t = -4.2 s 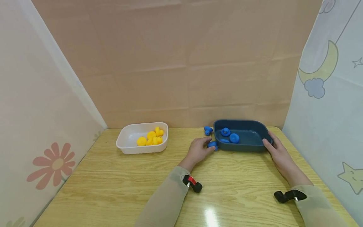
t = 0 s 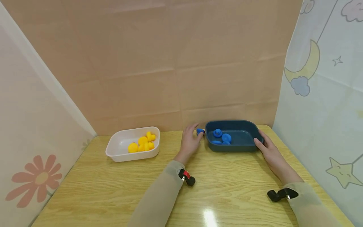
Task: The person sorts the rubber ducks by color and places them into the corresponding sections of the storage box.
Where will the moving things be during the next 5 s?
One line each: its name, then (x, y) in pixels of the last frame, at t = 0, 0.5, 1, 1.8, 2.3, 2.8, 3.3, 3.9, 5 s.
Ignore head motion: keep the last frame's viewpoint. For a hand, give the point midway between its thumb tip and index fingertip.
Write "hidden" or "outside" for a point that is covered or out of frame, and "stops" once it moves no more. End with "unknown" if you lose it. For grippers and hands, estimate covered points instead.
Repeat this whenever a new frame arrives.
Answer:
blue rubber duck: (200, 132) (200, 132) (201, 133) (202, 135) (199, 135) (198, 131) (208, 128) (212, 137) (212, 137)
left hand: (203, 129) (204, 131) (204, 133) (205, 136) (203, 136) (203, 132) (212, 129) (207, 129) (199, 135)

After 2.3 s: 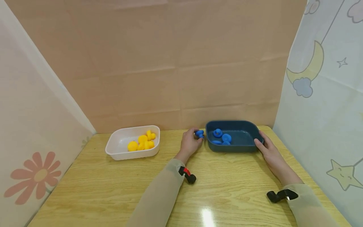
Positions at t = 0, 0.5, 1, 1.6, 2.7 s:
blue rubber duck: (200, 134) (198, 130) (208, 128) (212, 137) (212, 137)
left hand: (204, 135) (203, 132) (212, 129) (208, 129) (200, 135)

